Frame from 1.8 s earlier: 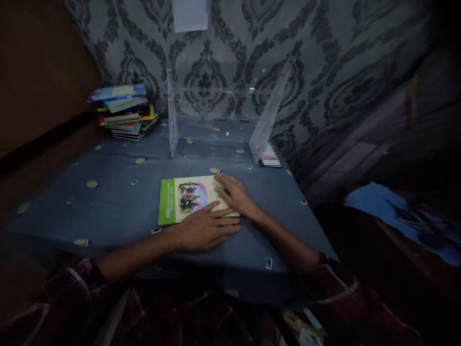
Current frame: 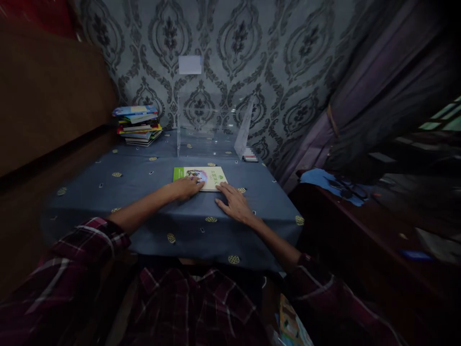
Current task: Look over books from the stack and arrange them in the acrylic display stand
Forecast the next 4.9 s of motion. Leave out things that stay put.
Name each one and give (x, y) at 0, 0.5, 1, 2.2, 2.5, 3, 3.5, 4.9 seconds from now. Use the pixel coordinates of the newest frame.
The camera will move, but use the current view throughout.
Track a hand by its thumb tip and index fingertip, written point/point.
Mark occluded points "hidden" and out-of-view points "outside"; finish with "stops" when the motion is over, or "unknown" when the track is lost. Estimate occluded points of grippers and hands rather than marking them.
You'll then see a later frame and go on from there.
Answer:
cream and green illustrated book: (201, 179) (208, 174) (204, 184) (207, 180) (207, 183) (207, 181) (208, 181) (207, 187)
left hand: (190, 190)/(203, 184) (188, 174)/(192, 174) (194, 166)/(188, 172) (216, 186)/(220, 176) (217, 178)/(219, 170) (193, 171)/(201, 169) (196, 195)/(207, 183) (199, 174)/(203, 169)
right hand: (217, 199)/(216, 186) (227, 184)/(224, 175) (224, 179)/(226, 183) (224, 181)/(227, 188) (229, 185)/(236, 192) (201, 183)/(200, 172) (222, 177)/(221, 172) (217, 170)/(214, 166)

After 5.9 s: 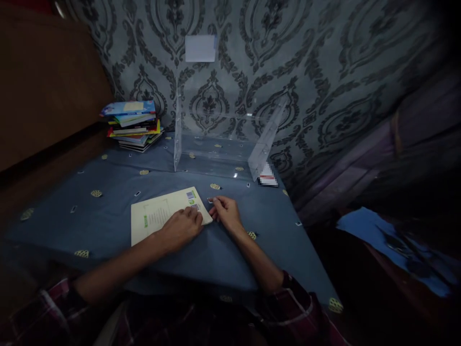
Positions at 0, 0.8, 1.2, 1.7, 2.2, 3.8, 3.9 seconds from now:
cream and green illustrated book: (169, 216) (169, 218) (169, 216) (168, 213) (169, 215) (179, 212) (179, 212)
left hand: (200, 224)/(197, 218) (199, 212)/(192, 217) (197, 227)/(195, 220) (197, 219)/(192, 222) (197, 222)/(192, 223) (183, 245)/(186, 234) (182, 243)/(185, 235)
right hand: (209, 196)/(206, 201) (217, 188)/(213, 191) (212, 193)/(208, 195) (212, 193)/(208, 195) (210, 195)/(206, 197) (201, 213)/(199, 202) (199, 216)/(196, 206)

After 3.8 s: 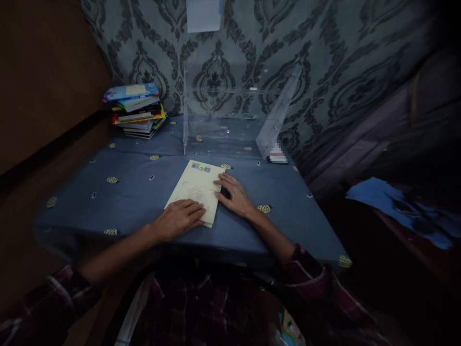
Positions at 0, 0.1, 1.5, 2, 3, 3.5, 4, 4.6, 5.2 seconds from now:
cream and green illustrated book: (196, 192) (197, 192) (204, 195) (214, 201) (245, 156) (241, 150) (242, 145) outside (300, 15)
left hand: (204, 220)/(205, 211) (204, 218)/(205, 212) (199, 174)/(193, 168) (198, 201)/(197, 188) (220, 136)/(213, 141) (220, 120)/(226, 127) (222, 131)/(221, 136) outside outside/(269, 19)
right hand: (216, 192)/(213, 183) (215, 195)/(211, 186) (231, 213)/(216, 199) (219, 190)/(217, 175) (252, 167)/(236, 163) (257, 135)/(243, 140) (251, 137)/(244, 135) outside (315, 13)/(318, 3)

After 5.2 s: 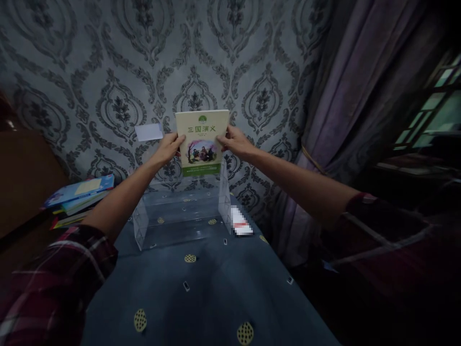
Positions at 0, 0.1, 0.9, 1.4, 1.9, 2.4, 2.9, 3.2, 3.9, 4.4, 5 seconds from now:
blue book with cream text panel: (81, 190) (81, 190) (81, 190) (81, 190) (81, 190) (81, 190) (81, 190) (81, 190) (79, 189) (77, 196) (68, 261)
left hand: (187, 135)/(186, 142) (187, 136)/(185, 145) (191, 150)/(187, 156) (170, 165)/(167, 156) (144, 227)/(138, 215) (136, 228)/(139, 222) (135, 232)/(142, 231) (125, 226)/(131, 223) (113, 189)/(103, 188) (100, 200)/(97, 198) (43, 308)/(70, 283)
right hand: (214, 139)/(214, 133) (214, 140)/(215, 137) (220, 152)/(220, 154) (223, 161)/(223, 157) (224, 215)/(221, 212) (225, 218)/(222, 221) (223, 226)/(225, 228) (222, 227)/(223, 230) (227, 249)/(228, 242) (224, 251)/(225, 245) (222, 255)/(222, 250)

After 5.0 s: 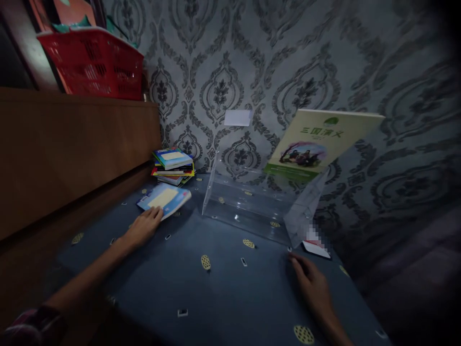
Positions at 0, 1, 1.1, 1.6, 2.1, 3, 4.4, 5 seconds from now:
blue book with cream text panel: (164, 200) (178, 243) (184, 251) (215, 276) (229, 290) (230, 289) (228, 284) (228, 284)
left hand: (153, 220)/(164, 214) (167, 230)/(167, 218) (175, 235)/(175, 221) (211, 248)/(212, 236) (221, 249)/(227, 239) (216, 241)/(221, 232) (215, 240)/(219, 233) (199, 230)/(200, 224)
right hand: (291, 259)/(286, 255) (276, 263)/(269, 260) (268, 265)/(261, 262) (227, 276)/(223, 258) (221, 265)/(225, 243) (239, 264)/(243, 245) (313, 286)/(321, 279) (310, 288)/(309, 276)

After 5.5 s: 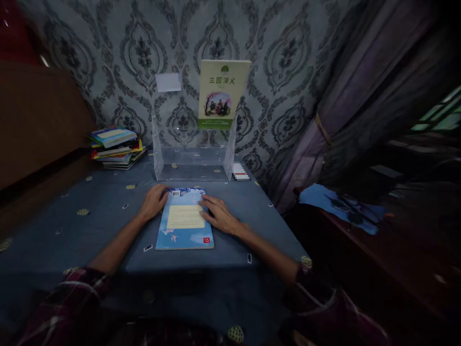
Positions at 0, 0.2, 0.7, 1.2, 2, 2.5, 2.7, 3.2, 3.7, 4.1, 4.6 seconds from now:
left hand: (167, 192)/(169, 190) (174, 198)/(178, 196) (174, 199)/(179, 195) (170, 200)/(172, 191) (170, 200)/(172, 189) (170, 199)/(174, 193) (182, 199)/(187, 197) (199, 198)/(206, 193) (201, 220)/(212, 220) (205, 251)/(215, 242) (204, 239)/(214, 233)
right hand: (202, 213)/(198, 204) (197, 207)/(194, 198) (197, 203)/(195, 195) (180, 203)/(173, 194) (177, 203)/(175, 192) (200, 201)/(195, 193) (205, 195)/(199, 188) (208, 192)/(202, 185) (207, 196)/(200, 189) (204, 197)/(199, 191) (201, 200)/(199, 192)

